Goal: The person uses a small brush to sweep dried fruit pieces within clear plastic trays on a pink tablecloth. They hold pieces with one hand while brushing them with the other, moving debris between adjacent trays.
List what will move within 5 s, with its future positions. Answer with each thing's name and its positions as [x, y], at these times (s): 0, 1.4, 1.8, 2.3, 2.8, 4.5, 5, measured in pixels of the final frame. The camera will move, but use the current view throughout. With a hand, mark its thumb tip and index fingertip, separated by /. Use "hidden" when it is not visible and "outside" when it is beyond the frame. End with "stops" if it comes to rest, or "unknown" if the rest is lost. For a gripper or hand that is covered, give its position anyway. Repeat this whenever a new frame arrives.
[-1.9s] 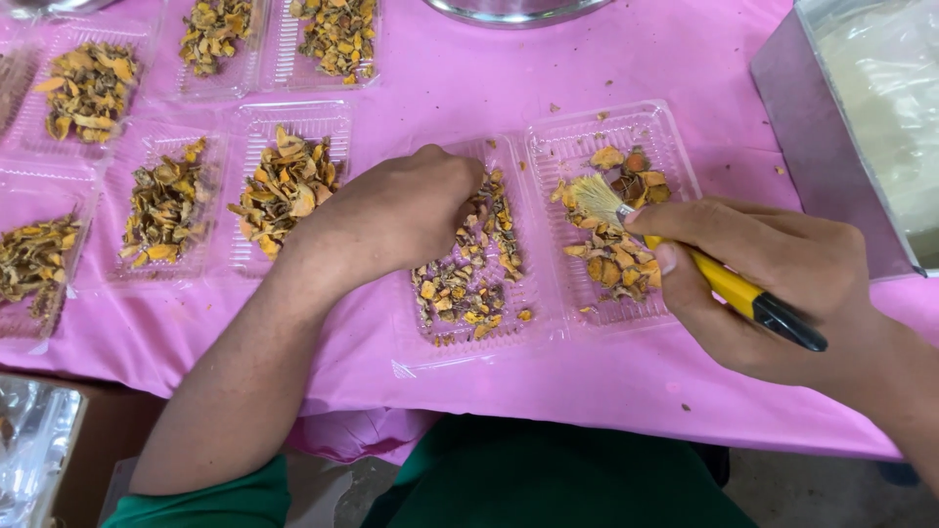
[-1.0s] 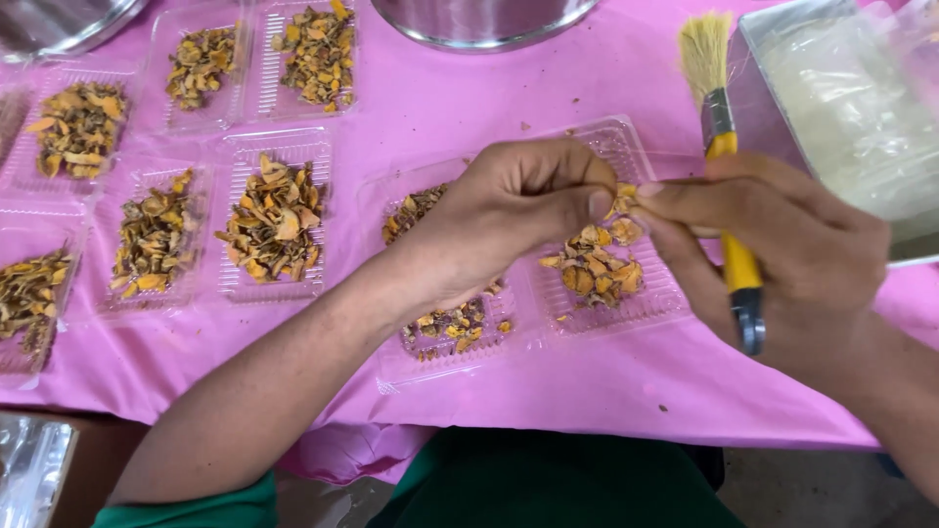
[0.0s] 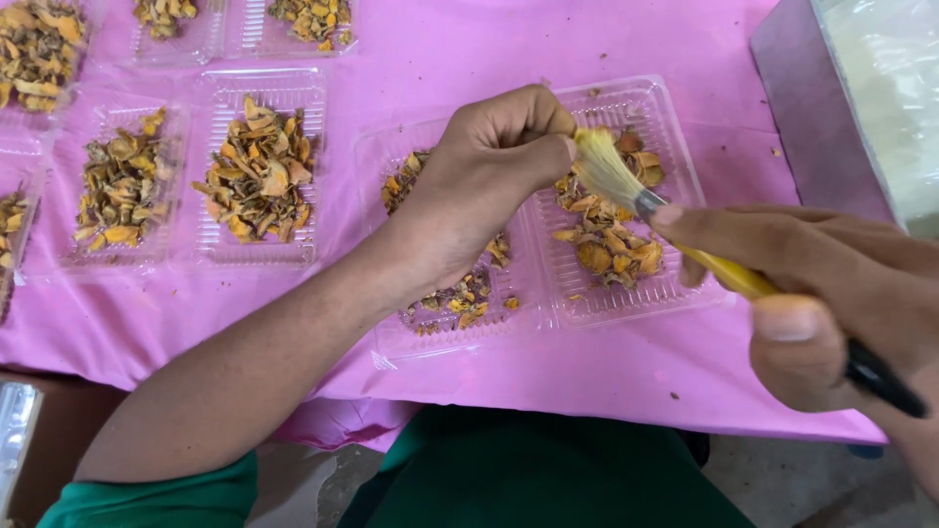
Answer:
yellow-handled brush: [719, 264] [701, 216] [753, 257] [777, 208] [720, 227] [791, 245] [708, 248]
dried orange fruit piece: [581, 141] [628, 206] [585, 135] hidden hidden hidden hidden
dried orange fruit piece: hidden hidden hidden hidden hidden [564, 160] [596, 128]
left hand: [568, 154]/[560, 166] [615, 215]/[600, 230] [575, 149]/[575, 166] [546, 185]/[555, 178] [416, 287]/[418, 308] [553, 160]/[533, 192] [604, 128]/[611, 160]
right hand: [758, 295]/[677, 215] [646, 209]/[655, 192] [726, 240]/[694, 208] [757, 216]/[736, 153] [698, 219]/[670, 168] [762, 243]/[756, 177] [692, 246]/[709, 238]

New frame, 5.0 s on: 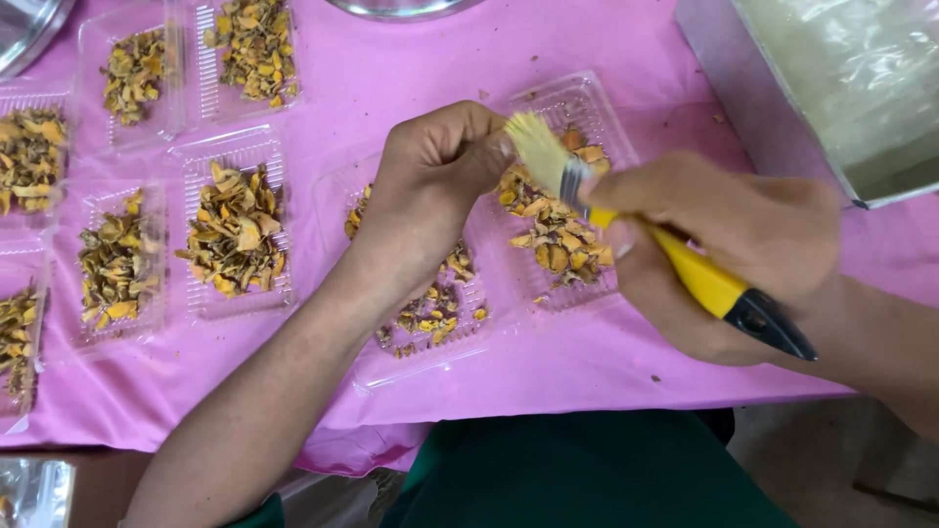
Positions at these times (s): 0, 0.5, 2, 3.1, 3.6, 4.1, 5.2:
yellow-handled brush: [646, 232] [737, 153] [680, 220] [654, 222] [649, 228] [647, 226] [652, 158]
dried orange fruit piece: [512, 139] [526, 150] [471, 155] hidden hidden hidden hidden
left hand: [519, 138]/[534, 166] [517, 146]/[521, 180] [475, 180]/[442, 191] [429, 331]/[388, 321] [435, 295]/[400, 302] [447, 292]/[414, 312] [528, 195]/[506, 202]
right hand: [630, 233]/[645, 221] [705, 145]/[662, 144] [734, 227]/[672, 215] [636, 216]/[597, 180] [627, 220]/[593, 188] [618, 211]/[581, 192] [564, 204]/[620, 208]

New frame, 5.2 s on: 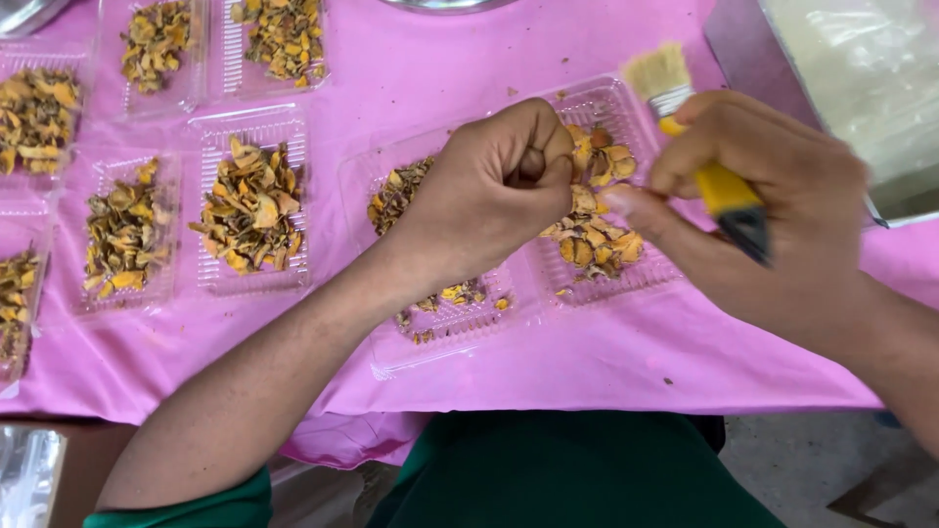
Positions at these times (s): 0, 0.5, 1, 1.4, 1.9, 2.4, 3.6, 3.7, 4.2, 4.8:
yellow-handled brush: [701, 154] [729, 206] [689, 265] [645, 151] [669, 176] [746, 156] [704, 209] [697, 207] [673, 216] [649, 168]
dried orange fruit piece: [574, 155] [543, 121] [529, 121] [575, 165] [595, 196] [562, 166] hidden hidden hidden hidden
left hand: [566, 186]/[549, 189] [543, 165]/[522, 166] [530, 152]/[511, 163] [561, 188]/[553, 203] [584, 210]/[576, 226] [553, 195]/[543, 204] [426, 231]/[399, 234] [396, 225]/[382, 222] [386, 192]/[362, 219] [480, 201]/[460, 217]
right hand: [606, 195]/[663, 202] [725, 224]/[685, 171] [690, 262]/[647, 226] [626, 178]/[601, 181] [603, 205]/[608, 183] [698, 171]/[682, 146] [680, 190]/[650, 180] [672, 193]/[641, 185] [651, 202]/[619, 182] [634, 192]/[600, 177]

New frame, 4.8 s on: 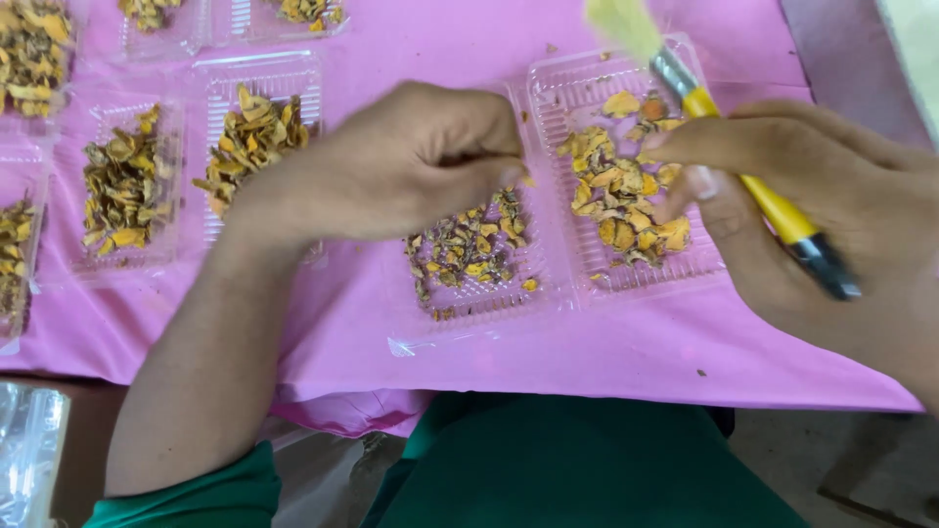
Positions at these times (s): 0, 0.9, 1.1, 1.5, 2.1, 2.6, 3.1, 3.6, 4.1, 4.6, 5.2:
yellow-handled brush: [722, 142] [771, 146] [759, 149] [788, 189] [779, 275] [824, 240] [703, 185] [714, 187] [796, 230] [830, 141] [758, 175]
dried orange fruit piece: [527, 180] [668, 183] [662, 178] [616, 155] [586, 133] [589, 143] [621, 201] [627, 181] [560, 116] hidden hidden
left hand: [515, 172]/[493, 189] [649, 175]/[683, 183] [643, 181]/[666, 184] [592, 159]/[604, 166] [580, 155]/[587, 164] [570, 154]/[572, 157] [608, 190]/[608, 209] [602, 206]/[581, 214] [541, 132]/[520, 150] [497, 121]/[490, 112] [416, 193]/[388, 215]
right hand: [698, 170]/[661, 151] [696, 166]/[702, 171] [689, 163]/[698, 181] [772, 194]/[721, 173] [795, 260]/[732, 209] [777, 230]/[738, 188] [641, 203]/[639, 194] [666, 190]/[665, 174] [766, 247]/[721, 176] [809, 134]/[776, 68] [718, 162]/[701, 134]

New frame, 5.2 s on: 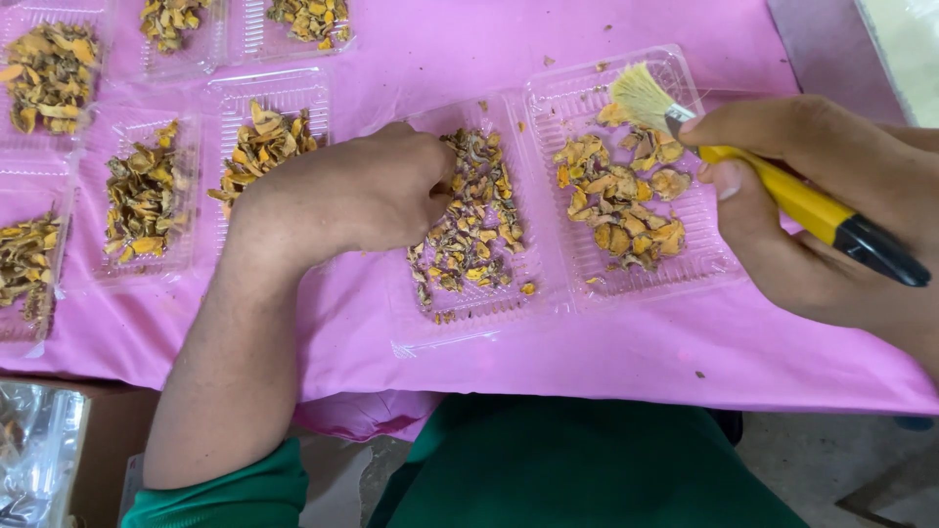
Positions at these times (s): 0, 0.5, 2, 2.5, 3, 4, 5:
yellow-handled brush: [756, 170] [780, 218] [728, 179] [802, 221] [775, 252] [805, 223] [696, 183]
dried orange fruit piece: hidden [561, 152] [644, 188] [603, 148] [578, 143] hidden hidden
left hand: [425, 194]/[397, 215] [554, 137]/[530, 167] [631, 198]/[634, 212] [587, 174]/[571, 186] [569, 160]/[575, 165] [426, 166]/[506, 155] [614, 217]/[620, 222]
right hand: [716, 159]/[699, 132] [747, 224]/[715, 160] [652, 195]/[665, 178] [777, 238]/[726, 160] [780, 225]/[728, 177] [778, 185]/[734, 161] [627, 214]/[646, 205]

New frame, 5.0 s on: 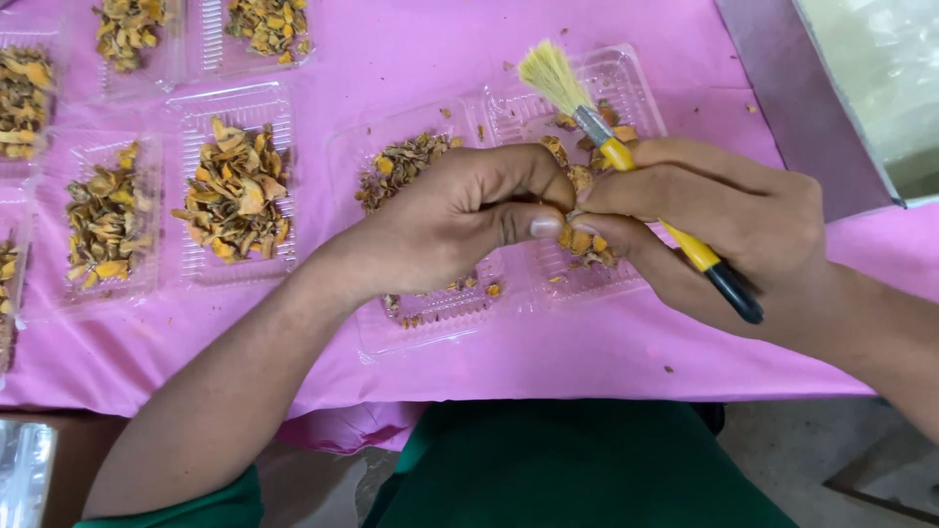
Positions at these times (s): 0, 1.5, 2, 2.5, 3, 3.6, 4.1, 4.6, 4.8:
yellow-handled brush: [638, 182] [717, 226] [655, 235] [636, 181] [658, 176] [779, 179] [689, 244] [760, 160] [733, 158]
small pale dried fruit sliver: [572, 216] [519, 122] [517, 112] [558, 193] [567, 195] [545, 178] [518, 161] [515, 153] hidden
left hand: [565, 219]/[572, 223] [503, 126]/[493, 161] [501, 121]/[507, 144] [543, 187]/[548, 215] [551, 194]/[547, 208] [516, 193]/[501, 205] [510, 186]/[494, 194] [497, 165]/[481, 174] [474, 140]/[478, 150]
right hand: [577, 215]/[594, 206] [684, 197]/[679, 199] [641, 220]/[610, 211] [581, 209]/[580, 199] [588, 203]/[592, 191] [763, 187]/[719, 171] [683, 230]/[637, 206] [746, 139]/[704, 114] [716, 142]/[683, 103]

